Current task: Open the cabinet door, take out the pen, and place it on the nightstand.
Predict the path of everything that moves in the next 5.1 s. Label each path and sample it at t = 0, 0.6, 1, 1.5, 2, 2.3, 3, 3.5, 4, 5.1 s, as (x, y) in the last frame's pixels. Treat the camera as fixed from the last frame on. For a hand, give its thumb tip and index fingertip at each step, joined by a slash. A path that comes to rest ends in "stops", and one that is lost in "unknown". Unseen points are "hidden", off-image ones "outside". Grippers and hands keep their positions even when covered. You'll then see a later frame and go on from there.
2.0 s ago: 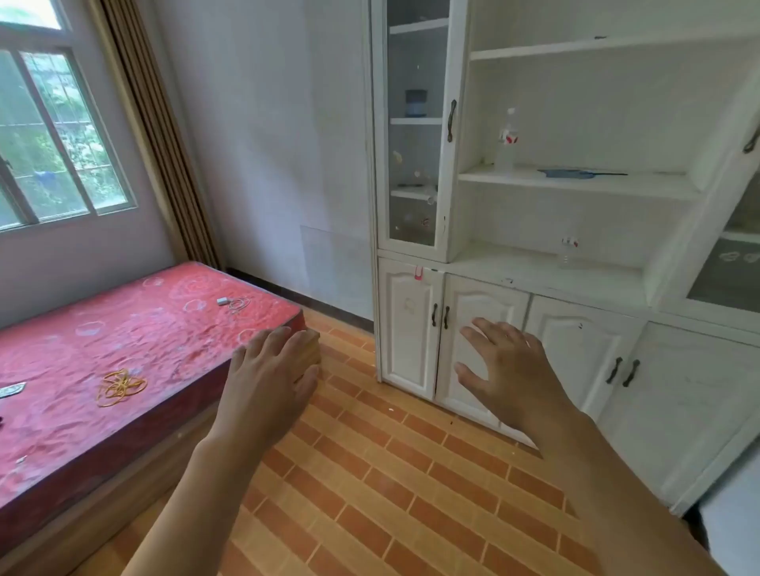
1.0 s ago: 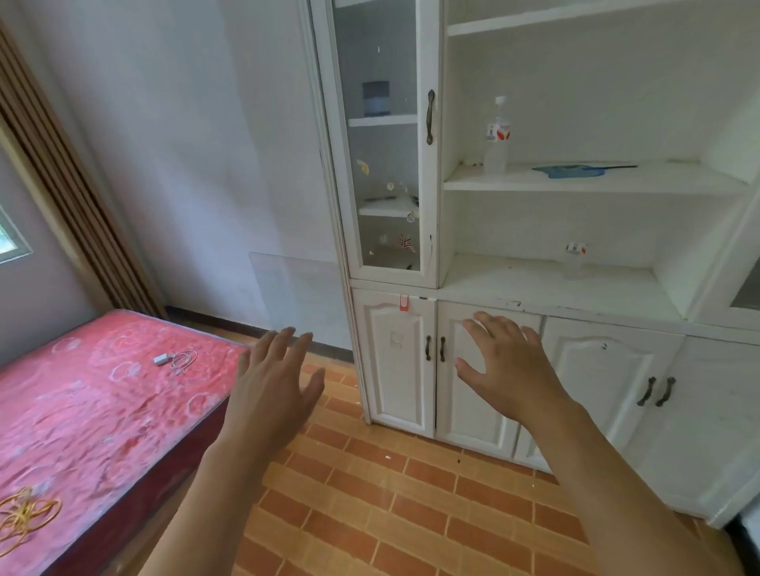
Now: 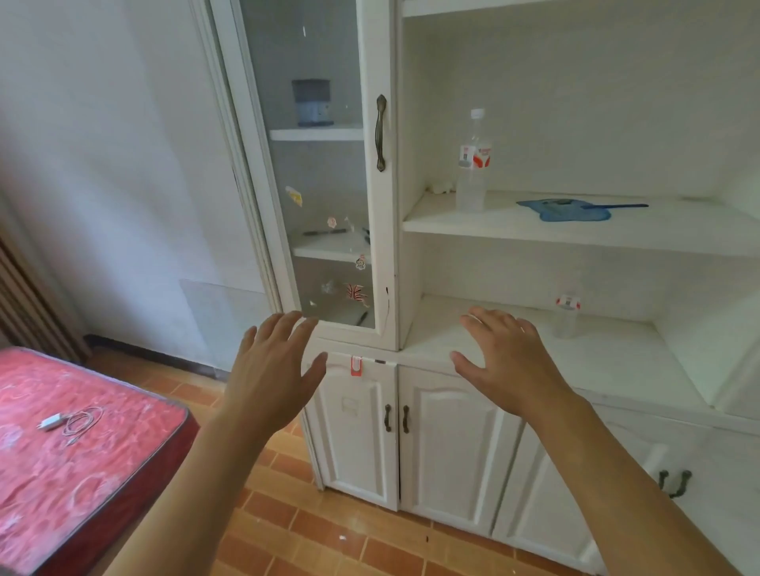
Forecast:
white-framed glass cabinet door: (321, 148) (321, 148) (321, 148) (321, 148) (321, 148) (322, 139) (324, 145) (318, 133) (309, 122) (272, 125)
left hand: (325, 353)/(314, 326) (363, 267)/(353, 249) (364, 208)/(354, 195) (374, 175)/(362, 156) (387, 161)/(366, 150) (388, 151)/(367, 132) (383, 152)/(361, 127) (374, 155)/(353, 125) (358, 159)/(335, 127) (281, 167)/(267, 132)
right hand: (455, 351)/(463, 319) (450, 273)/(450, 253) (425, 234)/(428, 213) (411, 213)/(414, 196) (417, 229)/(416, 216) (419, 235)/(417, 221) (421, 236)/(417, 220) (404, 206)/(401, 180) (382, 213)/(382, 165) (327, 217)/(325, 164)

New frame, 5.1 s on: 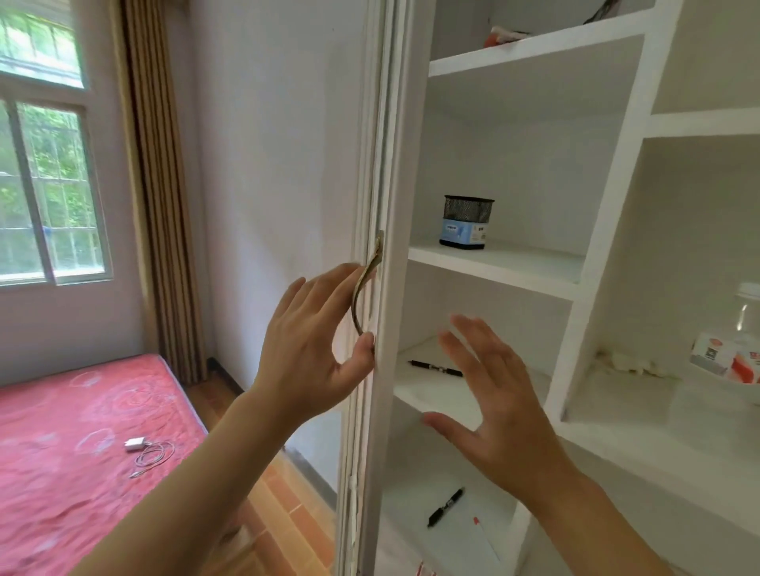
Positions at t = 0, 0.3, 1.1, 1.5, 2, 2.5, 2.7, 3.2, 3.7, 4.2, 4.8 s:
white-framed glass cabinet door: (386, 255) (331, 257) (271, 258) (265, 253) stops
left hand: (371, 327)/(369, 270) (289, 326)/(274, 256) (184, 376)/(173, 323) (167, 355)/(154, 314) (167, 360)/(147, 315) (163, 388)/(156, 346) (191, 424)/(192, 383) (299, 479)/(302, 442) (383, 513)/(379, 481) (418, 513)/(413, 492) (438, 515)/(429, 505)
right hand: (424, 412)/(445, 329) (307, 432)/(331, 320) (230, 389)/(241, 317) (247, 373)/(244, 314) (247, 369)/(244, 316) (263, 386)/(264, 334) (301, 414)/(304, 372) (393, 500)/(395, 461) (443, 552)/(437, 522) (437, 554)/(442, 521) (464, 554)/(474, 521)

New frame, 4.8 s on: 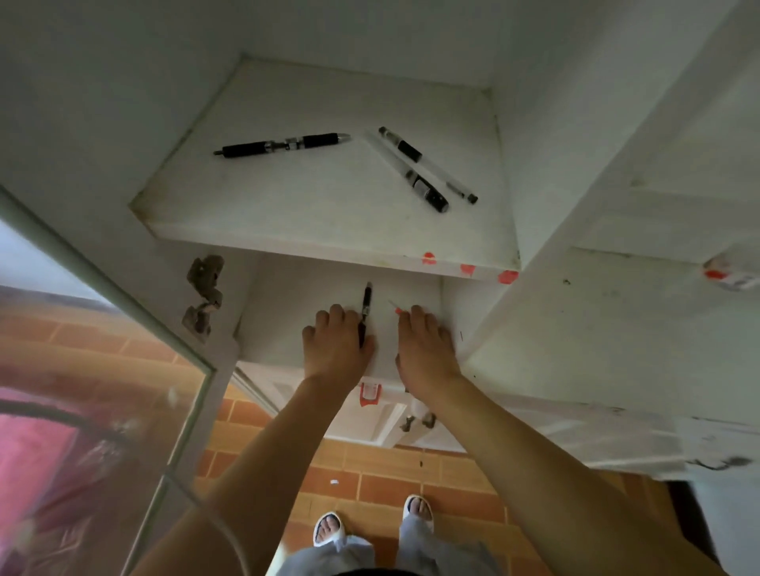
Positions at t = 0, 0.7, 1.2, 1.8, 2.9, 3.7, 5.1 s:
bunch of pens: (366, 311) (345, 329) (342, 329) (351, 330) (354, 348) (292, 332) (309, 152)
left hand: (369, 336)/(351, 327) (310, 359)/(303, 356) (344, 359)/(324, 346) (341, 350)/(334, 343) (328, 365)/(334, 352) (264, 368)/(267, 347) (251, 161)/(273, 132)
right hand: (410, 355)/(406, 316) (367, 351)/(360, 326) (367, 337)/(349, 309) (370, 339)/(356, 321) (370, 349)/(364, 345) (323, 362)/(303, 310) (392, 201)/(387, 166)

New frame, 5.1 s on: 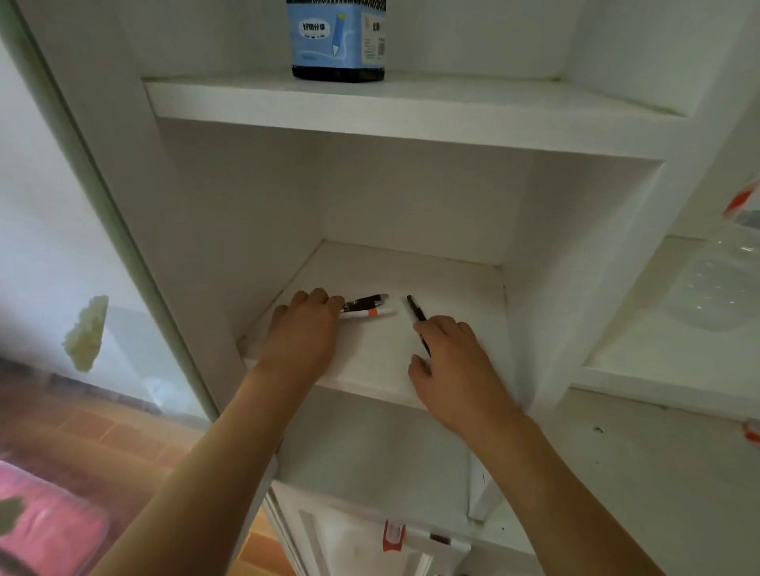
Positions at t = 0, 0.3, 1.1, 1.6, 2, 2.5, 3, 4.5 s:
bunch of pens: (360, 306) (362, 310) (361, 321) (372, 326) (370, 328) (377, 331) (376, 342) outside
left hand: (320, 317)/(337, 296) (321, 318)/(335, 302) (362, 342)/(358, 315) (343, 341)/(355, 313) (345, 345)/(354, 322) (353, 340)/(367, 318) (355, 350)/(358, 337) outside
right hand: (417, 354)/(416, 327) (393, 360)/(387, 339) (415, 357)/(376, 333) (396, 348)/(378, 306) (391, 346)/(374, 309) (391, 339)/(389, 329) (399, 360)/(410, 351) outside

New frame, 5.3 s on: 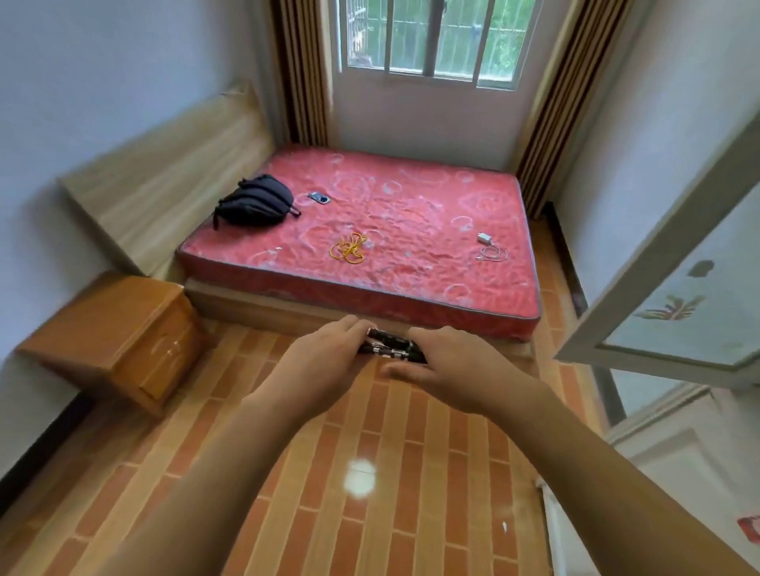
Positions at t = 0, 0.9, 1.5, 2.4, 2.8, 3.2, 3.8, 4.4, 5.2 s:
bunch of pens: (391, 346) (257, 313) (223, 261) (86, 256) (73, 250) (76, 245) (106, 301) (142, 313) (149, 317)
left hand: (372, 350)/(374, 330) (122, 331)/(119, 314) (121, 262)/(104, 257) outside outside outside (14, 290)/(6, 292) (76, 316)/(73, 318) (87, 308)/(82, 308)
right hand: (380, 368)/(412, 359) (209, 311)/(244, 310) (200, 237)/(226, 238) (22, 225)/(55, 225) (8, 216)/(40, 216) (25, 206)/(51, 206) (59, 271)/(76, 268) (104, 295)/(119, 295) (114, 300)/(126, 289)

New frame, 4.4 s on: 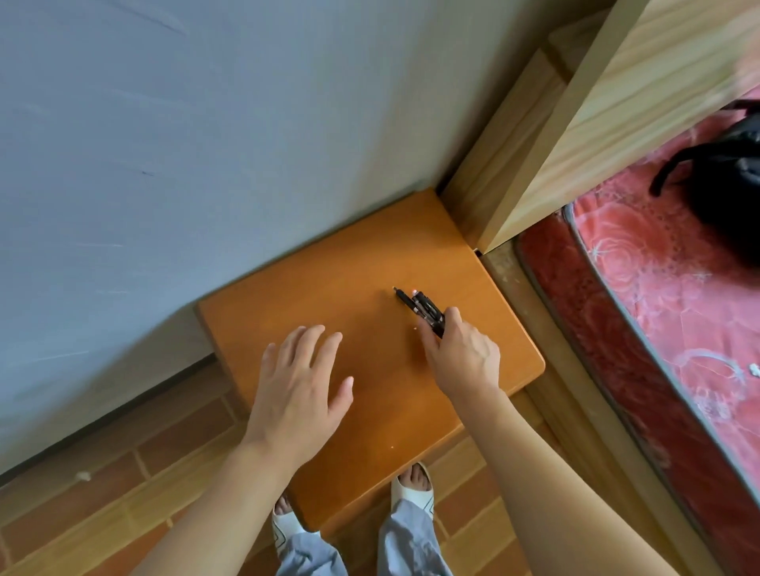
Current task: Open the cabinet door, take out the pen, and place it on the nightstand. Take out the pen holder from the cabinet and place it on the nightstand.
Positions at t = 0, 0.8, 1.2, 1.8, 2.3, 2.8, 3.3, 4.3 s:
left hand: (352, 379)/(339, 343) (377, 337)/(363, 305) (374, 338)/(356, 305) (365, 339)/(340, 296) (388, 344)/(340, 277) (544, 410)/(401, 258) unknown
right hand: (422, 316)/(447, 331) (425, 321)/(457, 299) (430, 323)/(458, 295) (445, 331)/(473, 295) (510, 326)/(540, 281) (738, 385)/(756, 287) unknown

